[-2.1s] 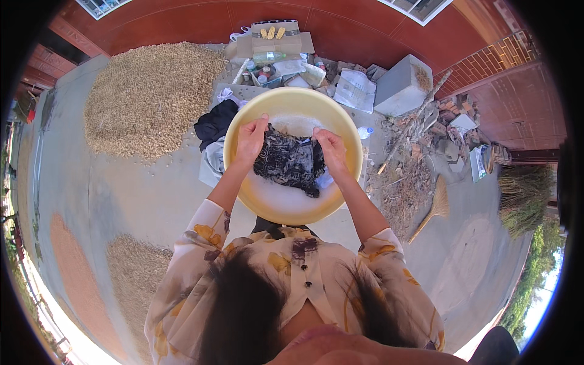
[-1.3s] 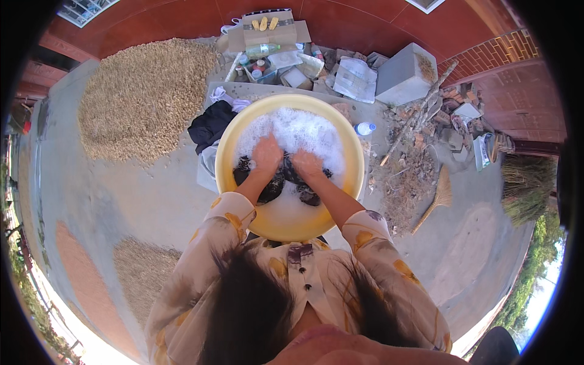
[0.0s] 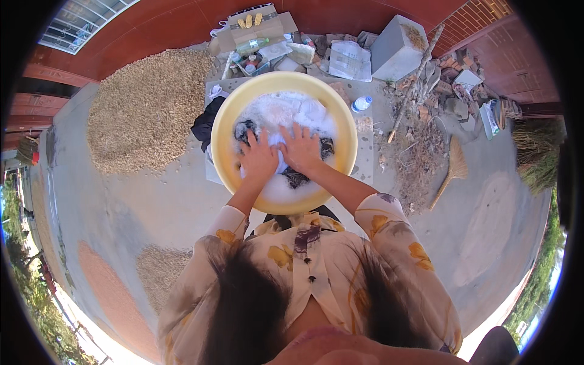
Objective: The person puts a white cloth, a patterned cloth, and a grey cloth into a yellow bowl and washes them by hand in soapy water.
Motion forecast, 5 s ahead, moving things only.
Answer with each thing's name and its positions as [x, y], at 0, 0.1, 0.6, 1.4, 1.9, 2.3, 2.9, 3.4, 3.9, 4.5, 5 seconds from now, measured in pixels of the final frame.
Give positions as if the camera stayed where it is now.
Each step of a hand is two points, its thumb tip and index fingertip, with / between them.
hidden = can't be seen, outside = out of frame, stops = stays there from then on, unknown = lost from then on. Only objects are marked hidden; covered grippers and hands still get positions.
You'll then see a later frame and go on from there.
black patterned cloth: [290, 170] [293, 167] [289, 167] [289, 167] [289, 167] [261, 148] [286, 171] stops
white cloth: [306, 114] [301, 120] [272, 137] [281, 131] [278, 139] [296, 156] [288, 143] [293, 132] [292, 143] [299, 133] [294, 130]
left hand: [272, 149]/[262, 131] [274, 145]/[267, 131] [245, 112]/[248, 121] [275, 141]/[268, 131] [265, 123]/[262, 123] [250, 148]/[242, 132] [275, 130]/[269, 126] [273, 124]/[267, 120] [274, 120]/[267, 118] [274, 119]/[267, 117] [271, 120]/[264, 114]
right hand: [283, 147]/[284, 127] [284, 146]/[286, 131] [294, 116]/[296, 124] [289, 145]/[289, 133] [288, 119]/[291, 125] [319, 134]/[320, 140] [284, 126]/[292, 120] [299, 125]/[296, 118] [286, 136]/[286, 134] [297, 116]/[298, 114] [393, 99]/[389, 93]

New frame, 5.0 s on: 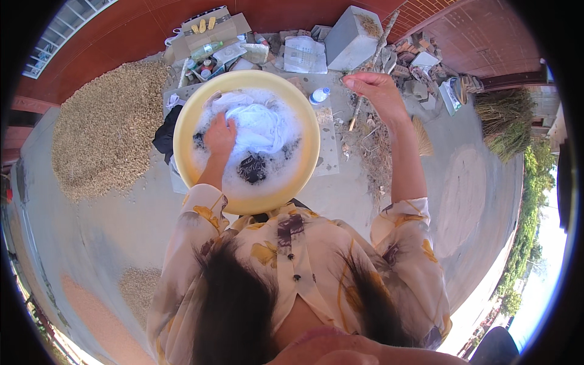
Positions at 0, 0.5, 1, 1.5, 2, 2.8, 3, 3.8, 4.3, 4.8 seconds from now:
black patterned cloth: [252, 168] [252, 168] [252, 168] [252, 168] [252, 168] [252, 168] [252, 168] [252, 168] [225, 138] [220, 167]
white cloth: [255, 128] [251, 129] [255, 129] [256, 130] [245, 130] [253, 135] [244, 144] [254, 152] [244, 157] hidden
pale pinkish-grey cloth: [228, 102] [228, 102] [228, 102] [228, 102] [228, 102] [228, 102] [228, 102] [262, 121] [273, 127] hidden
left hand: [232, 120]/[224, 116] [228, 121]/[220, 120] [230, 120]/[223, 119] [232, 120]/[225, 118] [234, 126]/[226, 124] [234, 117]/[229, 121] [219, 112]/[214, 110] [236, 138]/[231, 132] [201, 125]/[202, 123] [241, 150]/[235, 137]
right hand: [352, 84]/[348, 79] [399, 128]/[378, 131] [384, 113]/[372, 116] [306, 90]/[282, 95] [247, 127]/[252, 105] [262, 111]/[262, 102] [254, 138]/[260, 140] [245, 126]/[251, 118] [278, 118]/[277, 123] [251, 134]/[254, 124]

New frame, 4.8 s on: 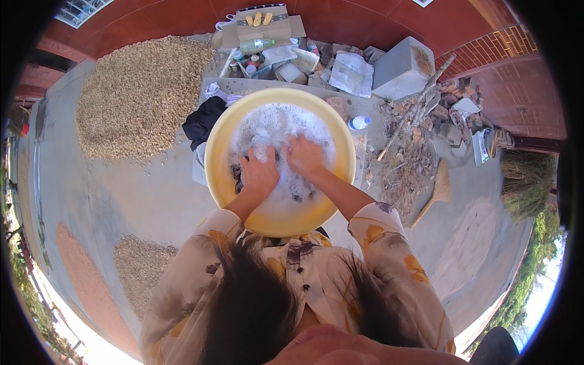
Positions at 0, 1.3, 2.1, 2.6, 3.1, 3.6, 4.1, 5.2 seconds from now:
black patterned cloth: [246, 175] [252, 174] [253, 160] [250, 163] [252, 145] [256, 172] [251, 180] [251, 180]
white cloth: hidden hidden [299, 167] [301, 166] [285, 163] [302, 177] [286, 164] [287, 162]
pale pinkish-grey cloth: hidden hidden [310, 197] [325, 165] hidden hidden hidden hidden
left hand: [271, 164]/[268, 150] [268, 152]/[262, 148] [238, 153]/[236, 151] [272, 146]/[267, 135] [242, 116]/[245, 123] [243, 162]/[233, 141] [225, 131]/[235, 132] [264, 124]/[258, 130]
right hand: [285, 152]/[290, 141] [274, 149]/[281, 138] [327, 163]/[327, 165] [286, 154]/[287, 147] [287, 153]/[292, 136] [302, 157]/[305, 149] [331, 152]/[328, 134] [282, 133]/[286, 134]

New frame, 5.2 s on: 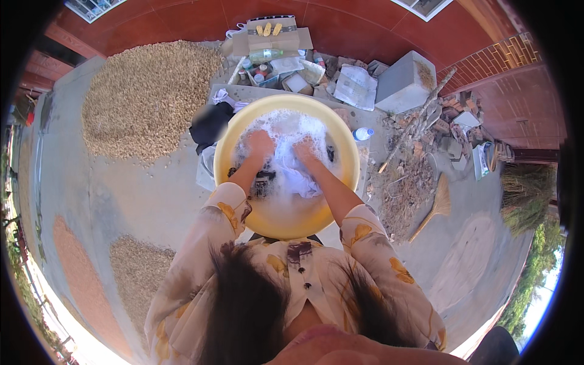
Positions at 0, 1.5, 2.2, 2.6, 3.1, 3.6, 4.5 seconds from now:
black patterned cloth: [260, 182] [277, 149] [269, 135] [277, 143] [280, 169] [281, 185] [279, 167]
white cloth: [292, 169] [280, 171] [280, 171] [280, 171] [288, 183] [285, 162] [285, 208]
left hand: [272, 131]/[265, 137] [264, 122]/[269, 127] [272, 147]/[268, 151] [270, 131]/[270, 132] [272, 165]/[261, 146] [277, 146]/[271, 144] [280, 157]/[270, 139]
right hand: [289, 140]/[292, 142] [302, 141]/[300, 151] [290, 149]/[296, 151] [294, 132]/[294, 140] [295, 166]/[301, 154] [290, 156]/[291, 155] [292, 158]/[299, 146]

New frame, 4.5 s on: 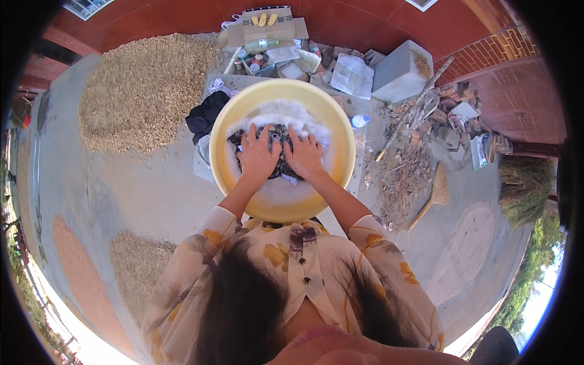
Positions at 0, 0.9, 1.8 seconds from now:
black patterned cloth: [274, 152] [268, 151] [269, 168]
left hand: [274, 143]/[264, 125] [256, 118]/[257, 124] [265, 119]/[264, 126]
right hand: [287, 143]/[293, 131] [293, 142]/[294, 144] [282, 129]/[287, 131]

